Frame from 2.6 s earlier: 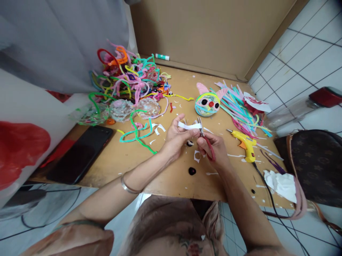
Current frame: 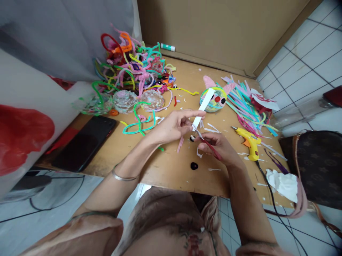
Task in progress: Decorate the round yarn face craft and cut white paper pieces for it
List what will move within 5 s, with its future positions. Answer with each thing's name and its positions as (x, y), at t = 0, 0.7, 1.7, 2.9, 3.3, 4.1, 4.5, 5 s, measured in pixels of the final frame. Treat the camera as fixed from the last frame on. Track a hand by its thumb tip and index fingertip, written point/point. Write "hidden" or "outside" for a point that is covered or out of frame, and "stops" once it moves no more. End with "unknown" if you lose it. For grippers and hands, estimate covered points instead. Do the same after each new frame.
red-handled scissors: (205, 142) (206, 142) (207, 140) (213, 136) (212, 135) (210, 134) (210, 133) (222, 124)
white paper strip: (203, 108) (205, 109) (197, 108) (189, 119) (196, 122) (198, 122) (197, 119) (199, 133)
left hand: (193, 131)/(207, 118) (194, 134)/(209, 120) (197, 119)/(201, 115) (205, 125)/(194, 118) (206, 126)/(197, 125) (208, 125)/(199, 130) (206, 124)/(196, 125) (205, 140)/(201, 138)
right hand: (195, 148)/(194, 144) (196, 148)/(194, 145) (197, 146)/(196, 145) (203, 139)/(200, 139) (205, 136)/(201, 139) (205, 134)/(201, 140) (207, 133)/(203, 135) (208, 133)/(213, 126)

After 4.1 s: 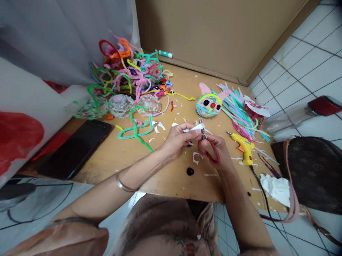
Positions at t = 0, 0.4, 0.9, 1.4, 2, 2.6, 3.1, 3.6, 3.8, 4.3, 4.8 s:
red-handled scissors: (206, 140) (206, 139) (217, 130) (211, 133) (218, 131) (201, 141) (203, 141) (202, 141) (202, 141) (202, 142) (228, 128)
white paper strip: (194, 128) (193, 125) (195, 138) (198, 127) (208, 119) (206, 108) (211, 111) (210, 109) (208, 109) (209, 109) (212, 120)
left hand: (204, 131)/(195, 135) (202, 130)/(193, 130) (201, 145)/(197, 143) (202, 140)/(199, 124) (206, 140)/(201, 135) (194, 127)/(190, 118) (199, 131)/(194, 123) (198, 130)/(192, 123) (198, 130)/(192, 122) (197, 130)/(192, 123) (198, 138)/(197, 128)
right hand: (201, 140)/(198, 146) (203, 138)/(199, 141) (204, 138)/(209, 131) (198, 143)/(203, 135) (204, 136)/(210, 132) (192, 147)/(193, 143) (196, 142)/(194, 141) (194, 143)/(193, 141) (194, 142)/(193, 141) (192, 143)/(192, 141) (216, 129)/(220, 126)

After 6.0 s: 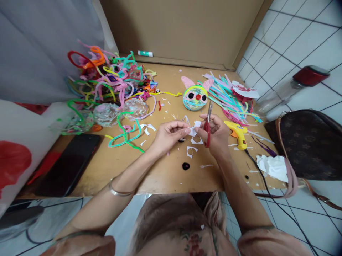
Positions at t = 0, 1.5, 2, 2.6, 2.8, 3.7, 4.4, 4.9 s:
red-handled scissors: (207, 122) (200, 129) (199, 129) (206, 121) (201, 124) (200, 127) (200, 127) (205, 124)
white paper strip: (194, 129) (190, 135) (190, 136) (186, 127) (187, 127) (185, 126) (185, 126) (187, 121)
left hand: (195, 131)/(190, 131) (196, 133)/(190, 130) (196, 132)/(189, 132) (189, 125)/(182, 127) (189, 124)/(182, 127) (187, 122)/(179, 124) (186, 120)/(178, 123) (191, 129)/(181, 126)
right hand: (192, 128)/(200, 118) (187, 139)/(192, 128) (186, 139)/(191, 129) (190, 131)/(197, 120) (186, 137)/(195, 123) (186, 136)/(194, 126) (185, 134)/(194, 126) (188, 132)/(197, 124)

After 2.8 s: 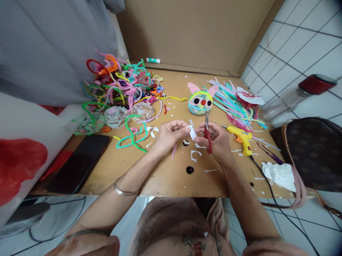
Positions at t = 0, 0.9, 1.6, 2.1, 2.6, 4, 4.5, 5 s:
red-handled scissors: (207, 129) (205, 132) (205, 131) (210, 129) (202, 131) (196, 141) stops
white paper strip: (192, 131) (191, 130) (191, 130) (193, 126) (187, 118) (189, 121) stops
left hand: (195, 129)/(188, 131) (193, 127)/(185, 128) (192, 125)/(184, 127) (197, 134)/(187, 130) (192, 127)/(187, 125) (188, 132)/(190, 124) (188, 133)/(190, 125) (186, 135)/(190, 126)
right hand: (192, 141)/(200, 128) (191, 139)/(199, 130) (191, 138)/(199, 130) (194, 136)/(203, 129) (191, 139)/(194, 131) (190, 149)/(187, 146) (188, 149)/(187, 147) (187, 149)/(188, 149)

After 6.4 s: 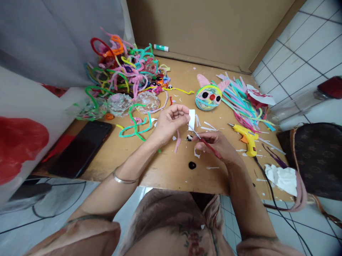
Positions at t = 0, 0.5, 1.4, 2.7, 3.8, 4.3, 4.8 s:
red-handled scissors: (203, 140) (202, 142) (202, 141) (208, 132) (207, 130) (207, 130) (204, 135)
left hand: (191, 118)/(188, 114) (196, 118)/(192, 118) (193, 116)/(187, 118) (203, 127)/(195, 125) (204, 124)/(196, 127) (204, 125)/(196, 127) (196, 116)/(189, 116)
right hand: (192, 149)/(191, 146) (192, 150)/(190, 147) (193, 150)/(192, 147) (204, 135)/(199, 139) (204, 133)/(198, 138) (204, 133)/(198, 137) (198, 139)/(196, 142)

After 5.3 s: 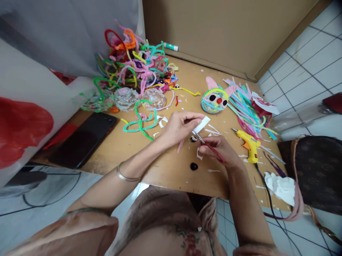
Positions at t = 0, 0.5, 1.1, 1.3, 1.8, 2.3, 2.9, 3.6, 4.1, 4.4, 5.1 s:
red-handled scissors: (205, 144) (204, 144) (204, 143) (203, 144) (204, 143) (205, 142) (213, 135) (213, 134) (212, 135) (213, 132) (210, 136)
white paper strip: (201, 125) (200, 124) (200, 124) (200, 124) (200, 123) (199, 122) (198, 117) (204, 121) (198, 119) (194, 117) (196, 116)
left hand: (202, 121)/(206, 120) (202, 122)/(203, 122) (202, 122)/(203, 121) (202, 123)/(203, 121) (201, 122)/(201, 122) (198, 120)/(197, 121) (201, 119)/(196, 121) (208, 125)/(199, 125) (206, 123)/(198, 124) (202, 120)/(196, 119) (201, 123)/(198, 113)
right hand: (197, 150)/(196, 150) (196, 149)/(195, 149) (195, 150)/(193, 149) (195, 149)/(194, 149) (196, 149)/(196, 150) (196, 148)/(196, 148) (207, 137)/(203, 141) (209, 135)/(203, 140) (207, 137)/(203, 142) (210, 133)/(204, 136) (207, 139)/(200, 140)

